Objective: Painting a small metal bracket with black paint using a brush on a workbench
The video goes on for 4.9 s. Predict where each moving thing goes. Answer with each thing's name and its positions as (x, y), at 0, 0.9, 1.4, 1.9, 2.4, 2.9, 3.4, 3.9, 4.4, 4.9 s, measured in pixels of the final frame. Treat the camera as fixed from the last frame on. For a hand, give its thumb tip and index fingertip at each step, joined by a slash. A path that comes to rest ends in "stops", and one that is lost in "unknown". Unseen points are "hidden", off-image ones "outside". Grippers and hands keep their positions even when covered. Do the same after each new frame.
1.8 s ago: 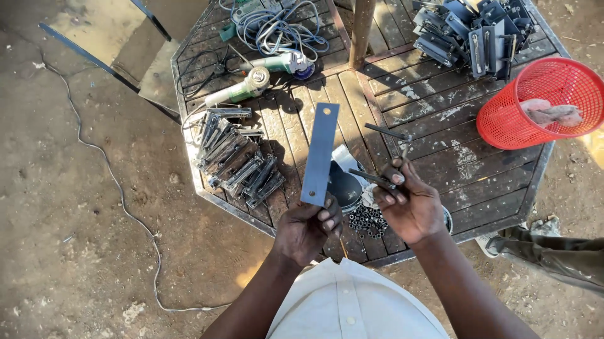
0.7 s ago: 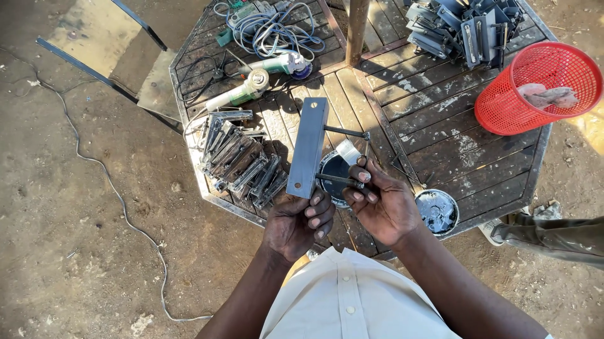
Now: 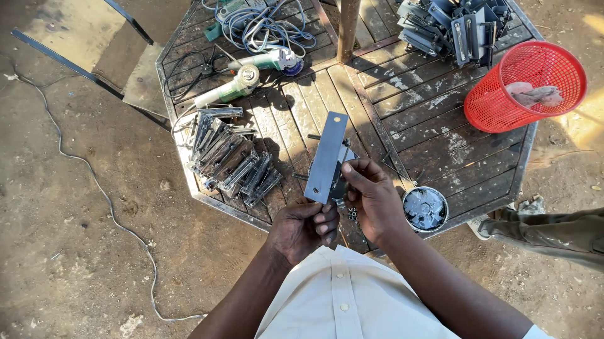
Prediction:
grey metal angle bracket with two holes: (327, 157) (336, 170) (335, 188) (314, 199) (309, 178) (301, 174) (294, 178) (281, 198) (286, 191) (295, 178)
clamp plate with two long bolts: (341, 164) (326, 166) (330, 180) (319, 196) (307, 181) hidden hidden hidden hidden hidden
paintbrush with rag-wrapped handle: (344, 161) (344, 161) (344, 161) (344, 161) (344, 161) (344, 161) (344, 161) (351, 165) (357, 156) (343, 165)
left hand: (321, 205)/(328, 207) (331, 198)/(332, 203) (320, 200)/(319, 207) (307, 204)/(296, 212) (316, 191)/(311, 196) (306, 176)/(303, 185) (295, 189)/(297, 198) (276, 206)/(275, 214) (281, 199)/(282, 202) (294, 185)/(295, 191)
right hand: (346, 168)/(347, 167) (343, 187)/(336, 177) (354, 200)/(347, 197) (328, 199)/(327, 198) (319, 178)/(319, 181) (308, 183)/(303, 183) (297, 195)/(296, 190) (360, 176)/(375, 172) (375, 164)/(380, 167) (380, 160)/(377, 161)

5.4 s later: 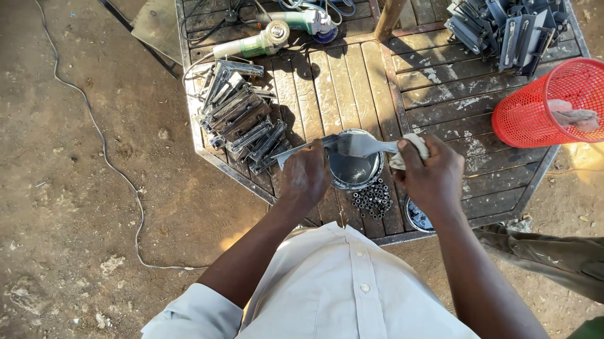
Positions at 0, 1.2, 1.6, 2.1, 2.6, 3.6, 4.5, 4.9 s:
grey metal angle bracket with two holes: (307, 148) (308, 145) (310, 143) (314, 144) (316, 142) (323, 136) (331, 133) (329, 128)
paintbrush with rag-wrapped handle: (379, 147) (379, 144) (393, 139) (374, 141) (398, 139) (382, 131) (370, 161) (389, 145)
left hand: (323, 157)/(322, 158) (328, 158)/(324, 145) (327, 158)/(325, 148) (333, 159)/(331, 157) (338, 159)/(334, 146) (345, 155)/(341, 137) (325, 151)/(322, 149) (330, 137)/(328, 145)
right hand: (405, 145)/(402, 149) (401, 141)/(397, 146) (415, 138)/(417, 143) (390, 137)/(392, 140) (419, 138)/(420, 141) (397, 129)/(400, 134) (370, 156)/(376, 155) (407, 149)/(409, 153)

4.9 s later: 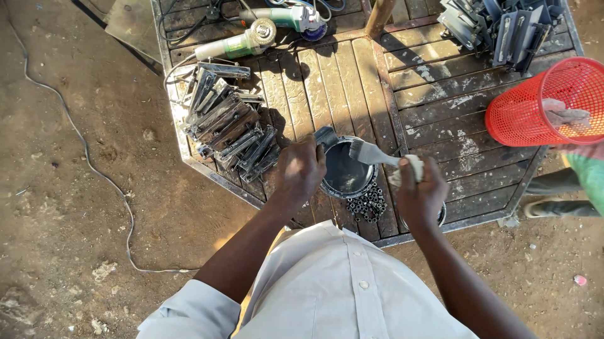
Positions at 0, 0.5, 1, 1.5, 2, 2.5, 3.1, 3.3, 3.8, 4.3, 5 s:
grey metal angle bracket with two holes: (322, 138) (312, 145) (313, 147) (313, 145) (330, 136) (316, 141) (340, 134) (338, 132) (310, 137) (321, 144) (319, 141)
clamp plate with two long bolts: hidden hidden hidden hidden hidden hidden (327, 143) (326, 139) (307, 137) (318, 146) (316, 143)
paintbrush with rag-wrapped handle: (385, 159) (390, 150) (390, 153) (372, 155) (368, 168) (378, 146) (409, 156) (418, 152) (422, 142) (402, 148) (432, 148)
left hand: (323, 149)/(321, 156) (330, 159)/(325, 151) (332, 162)/(328, 149) (332, 160)/(326, 149) (335, 149)/(329, 150) (335, 154)/(330, 145) (330, 141)/(325, 143) (324, 127)/(322, 133) (312, 107)/(300, 104) (333, 114)/(325, 118) (327, 107)/(326, 116)
right hand: (402, 162)/(405, 165) (411, 151)/(411, 156) (415, 151)/(415, 155) (388, 150)/(393, 152) (381, 152)/(383, 157) (397, 141)/(402, 146) (442, 153)/(437, 165) (452, 151)/(447, 164) (462, 159)/(463, 158) (436, 163)/(434, 149) (474, 160)/(474, 159)

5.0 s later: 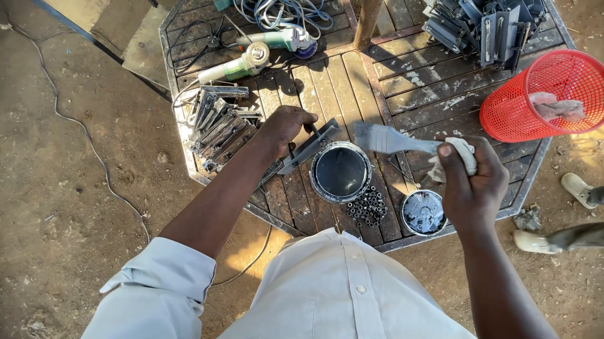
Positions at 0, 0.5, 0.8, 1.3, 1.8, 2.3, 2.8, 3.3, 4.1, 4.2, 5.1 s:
grey metal angle bracket with two holes: (310, 147) (322, 132) (324, 132) (319, 147) (306, 154) (303, 160) (305, 156) (307, 155) (305, 162) (306, 162) (309, 159)
clamp plate with two long bolts: (307, 149) (318, 136) (325, 137) (319, 150) (308, 156) (305, 163) (306, 158) (308, 157) (306, 164) (307, 164) (310, 161)
paintbrush with rag-wrapped handle: (407, 143) (389, 136) (382, 138) (398, 132) (388, 154) (356, 173) (354, 172) (375, 171) (392, 156) (397, 152) (379, 135)
left hand: (314, 115)/(314, 124) (322, 109)/(322, 121) (320, 107)/(322, 118) (316, 115)/(315, 126) (303, 119)/(302, 130) (301, 134)/(303, 146) (301, 130)/(302, 142) (306, 122)/(307, 135) (304, 125)/(305, 136) (305, 126)/(305, 137) (311, 124)/(314, 132)
right hand: (446, 151)/(447, 150) (428, 136)/(430, 139) (414, 140)/(417, 146) (433, 147)/(437, 147) (407, 160)/(412, 161) (357, 167)/(368, 165) (360, 177)/(366, 171) (394, 175)/(398, 175) (423, 165)/(425, 165) (433, 160)/(433, 159) (413, 135)/(411, 129)

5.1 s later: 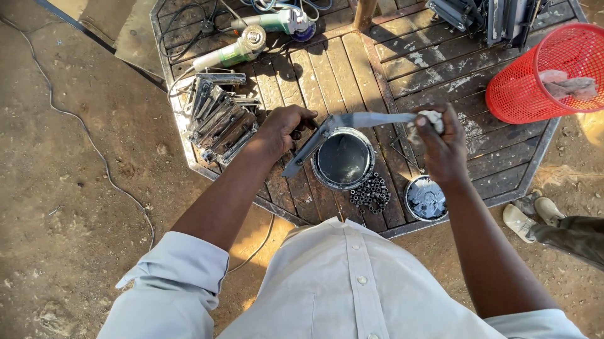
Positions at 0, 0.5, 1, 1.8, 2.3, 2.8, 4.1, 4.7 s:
grey metal angle bracket with two holes: (310, 146) (308, 146) (306, 143) (314, 142) (317, 138) (329, 123) (320, 112) (311, 109)
clamp plate with two long bolts: (311, 148) (309, 148) (308, 146) (315, 145) (318, 141) (331, 126) (328, 115) (321, 113)
paintbrush with rag-wrapped handle: (382, 119) (379, 113) (391, 105) (399, 104) (421, 93) (377, 146) (394, 168) (389, 194)
left hand: (311, 109)/(314, 118) (314, 108)/(314, 121) (312, 108)/(313, 120) (322, 105)/(323, 117) (324, 98)/(320, 112) (331, 81)/(327, 98) (306, 79)/(310, 92) (296, 77)/(297, 85)
right hand: (417, 117)/(415, 111) (412, 110)/(408, 102) (416, 104)/(416, 97) (428, 104)/(426, 100) (464, 105)/(464, 101) (407, 158)/(403, 155) (396, 165)/(415, 178) (387, 168)/(403, 180)

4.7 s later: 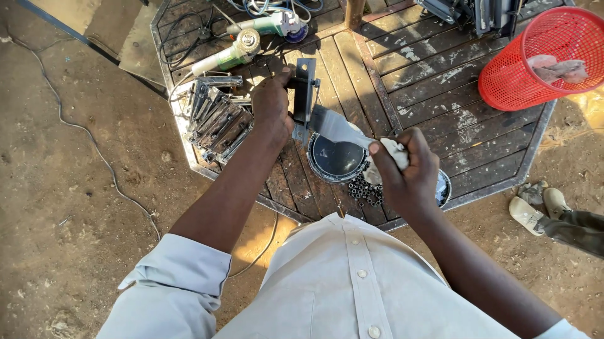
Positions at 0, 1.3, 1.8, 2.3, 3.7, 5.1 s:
grey metal angle bracket with two holes: (303, 99) (308, 86) (307, 116) (320, 132) (371, 160) (368, 145)
clamp plate with two long bolts: (312, 102) (317, 89) (316, 122) (329, 139) (354, 166) (397, 130)
paintbrush with rag-wrapped handle: (354, 137) (353, 163) (350, 140) (361, 140) (364, 133) (364, 133)
left hand: (287, 67)/(288, 76) (294, 60)/(283, 68) (294, 85)/(300, 97) (304, 112)/(301, 119) (371, 157)/(366, 161) (396, 177)/(388, 178)
right hand: (375, 144)/(391, 156) (374, 175)/(376, 177) (364, 144)/(366, 148) (367, 152)/(382, 150) (408, 156)/(408, 152) (424, 142)/(417, 142)

